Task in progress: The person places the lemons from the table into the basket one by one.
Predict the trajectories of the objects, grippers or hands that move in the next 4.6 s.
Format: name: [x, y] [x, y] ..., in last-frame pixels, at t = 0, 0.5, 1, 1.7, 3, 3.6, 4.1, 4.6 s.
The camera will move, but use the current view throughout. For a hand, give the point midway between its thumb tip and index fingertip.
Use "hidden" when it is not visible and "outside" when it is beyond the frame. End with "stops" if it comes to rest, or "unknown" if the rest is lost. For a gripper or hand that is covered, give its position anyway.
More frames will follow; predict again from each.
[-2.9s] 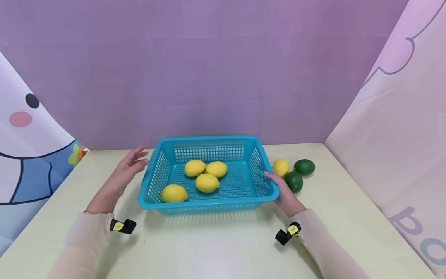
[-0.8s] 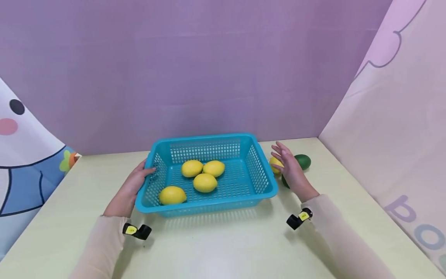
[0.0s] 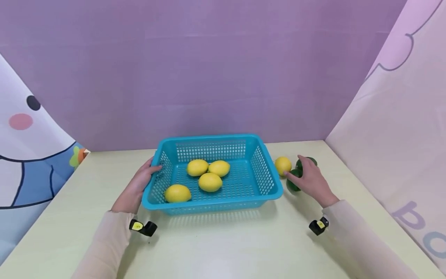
dark green lime: [295, 180] [295, 179] [294, 178] [292, 177] [298, 169] [292, 161] [284, 150] [273, 142]
right hand: [291, 165] [289, 171] [289, 175] [287, 177] [292, 169] [286, 160] [278, 151] [267, 143]

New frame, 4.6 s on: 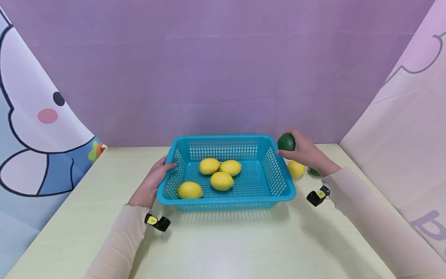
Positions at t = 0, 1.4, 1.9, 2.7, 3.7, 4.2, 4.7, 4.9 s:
dark green lime: [286, 143] [247, 146] [248, 161] [251, 174] [251, 177] stops
right hand: [279, 145] [239, 146] [239, 161] [242, 177] [239, 176] [240, 170] [246, 157] [252, 151]

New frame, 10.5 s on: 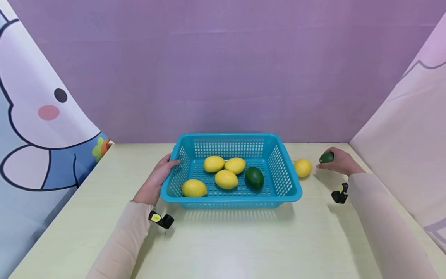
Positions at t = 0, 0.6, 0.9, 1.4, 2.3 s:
dark green lime: [328, 158] [323, 150] [320, 147] [310, 142] [286, 131]
right hand: [320, 162] [314, 153] [310, 150] [301, 146] [279, 135]

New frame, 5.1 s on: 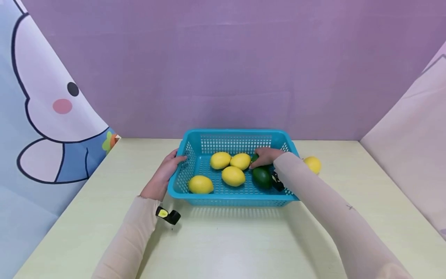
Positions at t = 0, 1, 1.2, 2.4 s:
right hand: [250, 159] [254, 155] [256, 149] [290, 128]

